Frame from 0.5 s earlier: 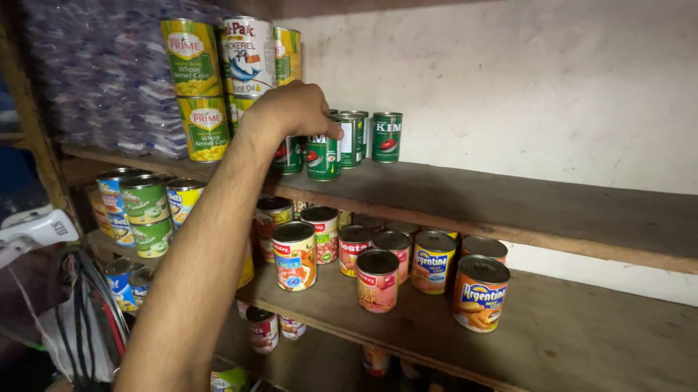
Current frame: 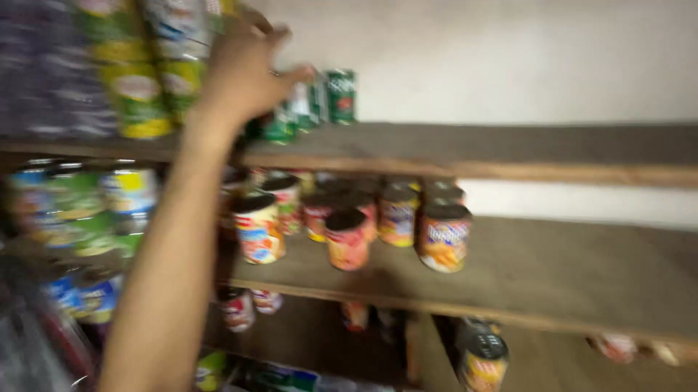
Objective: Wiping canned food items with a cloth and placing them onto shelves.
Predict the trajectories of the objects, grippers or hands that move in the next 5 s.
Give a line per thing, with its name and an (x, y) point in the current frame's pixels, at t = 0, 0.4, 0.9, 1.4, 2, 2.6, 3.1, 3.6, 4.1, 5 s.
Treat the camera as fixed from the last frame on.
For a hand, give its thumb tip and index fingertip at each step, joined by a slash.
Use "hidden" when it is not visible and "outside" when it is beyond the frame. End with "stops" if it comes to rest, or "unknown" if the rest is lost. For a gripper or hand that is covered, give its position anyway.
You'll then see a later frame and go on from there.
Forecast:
left hand: (309, 73)/(288, 35) outside outside outside outside outside outside outside outside outside

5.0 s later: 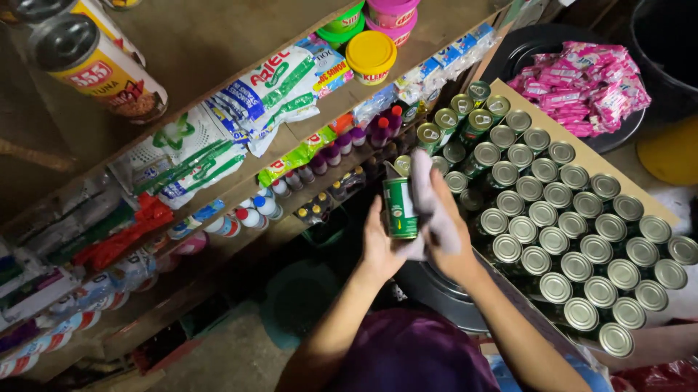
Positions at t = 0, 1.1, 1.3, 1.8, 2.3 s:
lilac cloth: (430, 205) (404, 244) (439, 200) (431, 197) (440, 210)
left hand: (379, 195)/(400, 198) (405, 211)/(389, 187) (413, 223)/(402, 198) (415, 214)/(406, 202) (427, 233)/(406, 200)
right hand: (416, 233)/(429, 185) (397, 277)/(393, 240) (415, 236)/(438, 181) (427, 213)/(430, 200) (437, 196)/(423, 201)

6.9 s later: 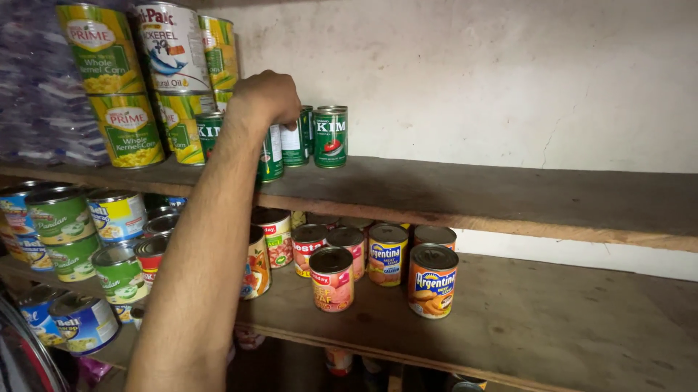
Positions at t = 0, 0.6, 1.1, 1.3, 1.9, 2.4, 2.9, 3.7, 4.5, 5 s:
green KIM can: (268, 152) (284, 143) hidden hidden hidden hidden hidden hidden hidden hidden
left hand: (285, 127)/(278, 115) (301, 126)/(280, 107) outside/(483, 391) outside outside outside outside outside outside outside

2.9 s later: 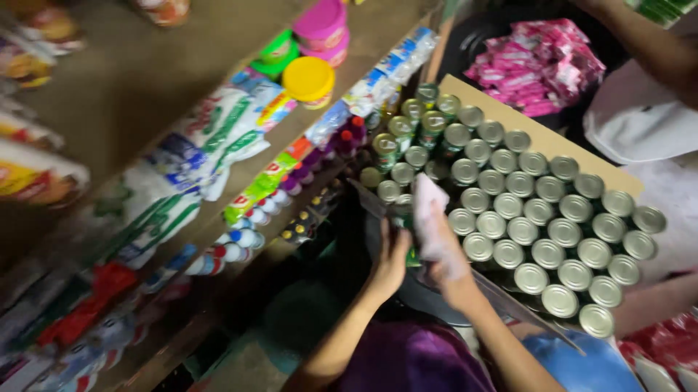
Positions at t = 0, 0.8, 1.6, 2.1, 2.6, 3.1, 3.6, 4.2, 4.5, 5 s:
lilac cloth: (432, 218) (375, 224) (407, 214) (403, 232) (384, 251) (378, 250) (356, 240) (350, 259) (383, 240) (374, 223)
green KIM can: (405, 226) (350, 234) (325, 251) (357, 261) (346, 267) (343, 256) (337, 254) (325, 248) (348, 254) (354, 265)
left hand: (412, 237)/(393, 218) (333, 229)/(344, 209) (349, 265)/(332, 228) (375, 284)/(358, 234) (335, 268)/(357, 243) (361, 272)/(341, 237) (353, 261)/(329, 232) (343, 251)/(329, 221) (322, 247)/(338, 227) (336, 247)/(328, 219)
right hand: (441, 271)/(437, 248) (387, 249)/(384, 218) (447, 210)/(431, 182) (405, 221)/(392, 215) (385, 258)/(383, 224) (369, 254)/(366, 222) (356, 255)/(375, 247) (347, 262)/(351, 246) (367, 253)/(365, 227) (363, 248)/(368, 203)

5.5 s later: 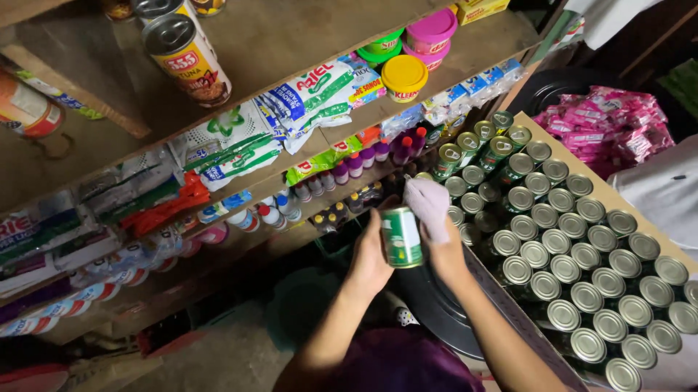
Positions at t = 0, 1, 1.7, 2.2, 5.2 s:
lilac cloth: (429, 207) (406, 251) (415, 240) (421, 227) hidden
green KIM can: (400, 237) (376, 215) (376, 216) (384, 216) hidden
left hand: (374, 211)/(392, 205) (358, 208)/(375, 202) (360, 209)/(381, 202) (373, 217)/(384, 202) unknown
right hand: (417, 235)/(425, 217) (393, 258)/(401, 243) (408, 248)/(420, 255) (410, 234)/(421, 216) unknown

